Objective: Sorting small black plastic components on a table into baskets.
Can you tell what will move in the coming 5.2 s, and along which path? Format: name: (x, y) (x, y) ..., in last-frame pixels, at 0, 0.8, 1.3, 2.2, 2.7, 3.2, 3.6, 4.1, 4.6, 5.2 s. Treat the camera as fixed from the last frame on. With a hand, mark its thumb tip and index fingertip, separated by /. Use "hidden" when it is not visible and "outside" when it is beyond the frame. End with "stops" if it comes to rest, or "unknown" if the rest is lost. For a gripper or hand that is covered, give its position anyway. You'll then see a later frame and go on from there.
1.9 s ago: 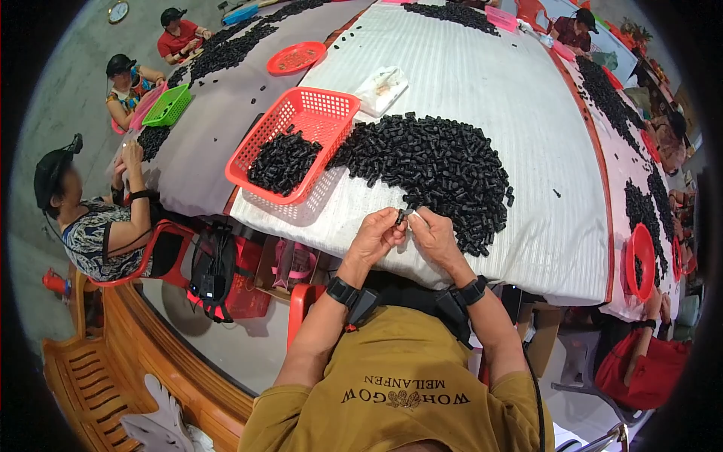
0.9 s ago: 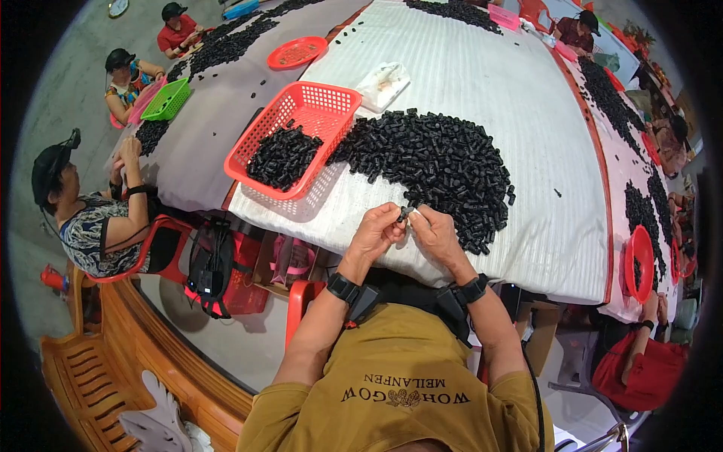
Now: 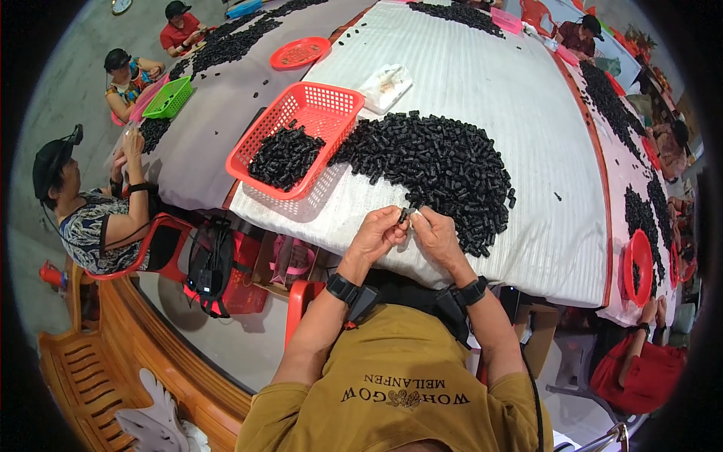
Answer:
small white-wrapped trimming blade: (415, 212) (415, 212) (414, 216) (413, 214) (433, 205) (423, 213) (429, 208) (425, 209) (430, 208) (431, 209)
left hand: (397, 210)/(402, 218) (396, 209)/(403, 218) (397, 209)/(401, 219) (371, 176)/(364, 177) (400, 204)/(402, 208) (401, 211)/(405, 221) (401, 212)/(405, 221) (403, 213)/(406, 218) (400, 213)/(408, 215) (408, 221)/(410, 216)

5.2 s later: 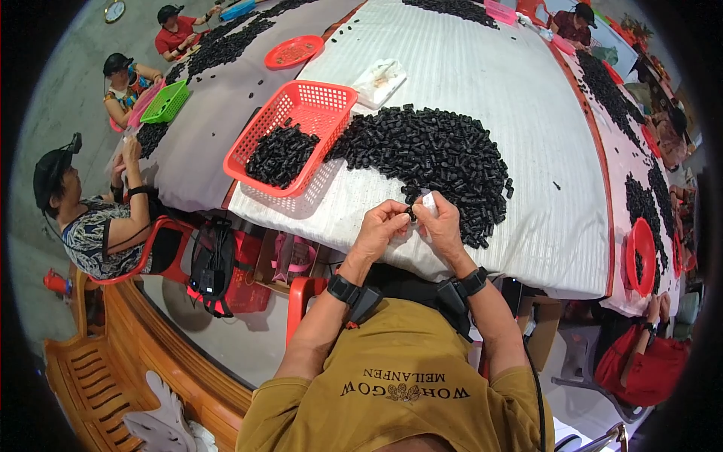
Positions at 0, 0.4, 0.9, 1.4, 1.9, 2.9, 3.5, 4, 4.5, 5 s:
small white-wrapped trimming blade: (428, 201) (427, 211) (421, 203) (418, 208) (415, 209) (415, 208) (414, 209) (414, 208) (410, 212) (414, 207)
left hand: (405, 215)/(407, 210) (405, 213)/(407, 210) (394, 203)/(402, 208) stops

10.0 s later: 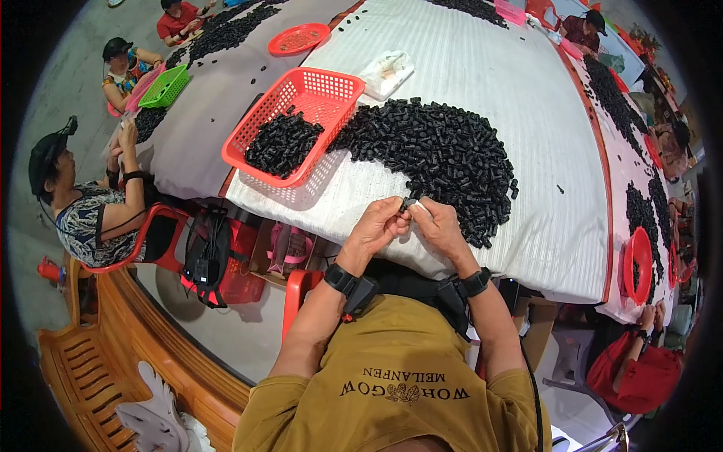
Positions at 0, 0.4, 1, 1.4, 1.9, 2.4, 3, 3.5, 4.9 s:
small white-wrapped trimming blade: (417, 203) (418, 203) (418, 202) (421, 202) (429, 198) stops
right hand: (414, 208)/(419, 216) (414, 207)/(421, 215) (416, 206)/(421, 214) (418, 207)/(418, 217) (426, 201)/(425, 218) (429, 196)/(425, 210) (417, 205)/(423, 213) (417, 205)/(424, 214) (421, 199)/(423, 213)

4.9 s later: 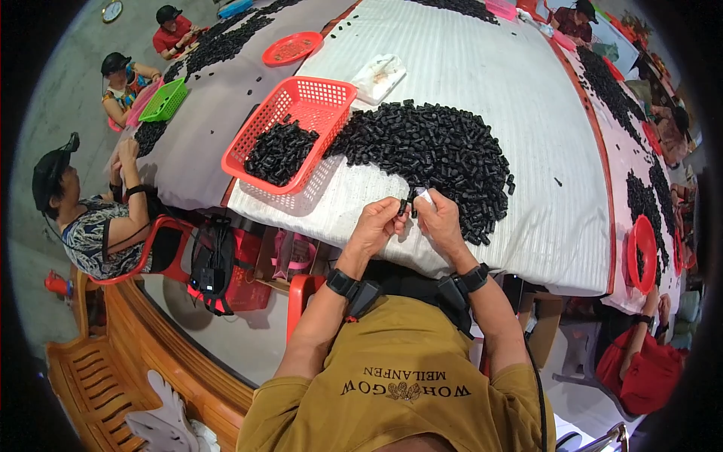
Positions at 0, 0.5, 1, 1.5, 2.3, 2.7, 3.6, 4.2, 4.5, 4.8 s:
small white-wrapped trimming blade: (425, 197) (413, 203) stops
right hand: (417, 200)/(421, 213) (410, 208)/(417, 214) stops

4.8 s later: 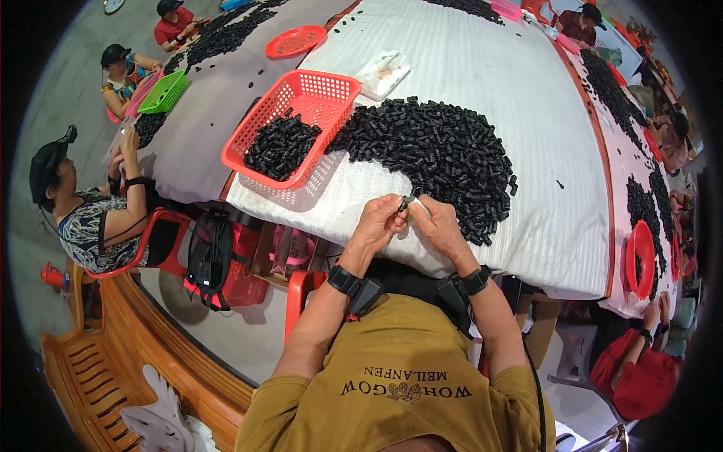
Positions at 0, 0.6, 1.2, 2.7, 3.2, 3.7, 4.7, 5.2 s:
small white-wrapped trimming blade: (416, 201) (413, 205) (413, 206) (422, 200) (433, 191) (425, 198) (418, 199) (416, 201)
small black plastic component: hidden hidden hidden hidden (404, 187) (411, 202) (405, 201) hidden
left hand: (398, 197)/(402, 206) (398, 198)/(402, 204) (398, 198)/(401, 204) (394, 170)/(393, 166) (397, 185)/(405, 188) (405, 200)/(411, 204) (397, 197)/(404, 203) unknown
right hand: (413, 205)/(419, 213) (411, 209)/(420, 217) (411, 211)/(418, 219) (419, 203)/(422, 217) (430, 193)/(425, 208) (415, 203)/(420, 212) stops

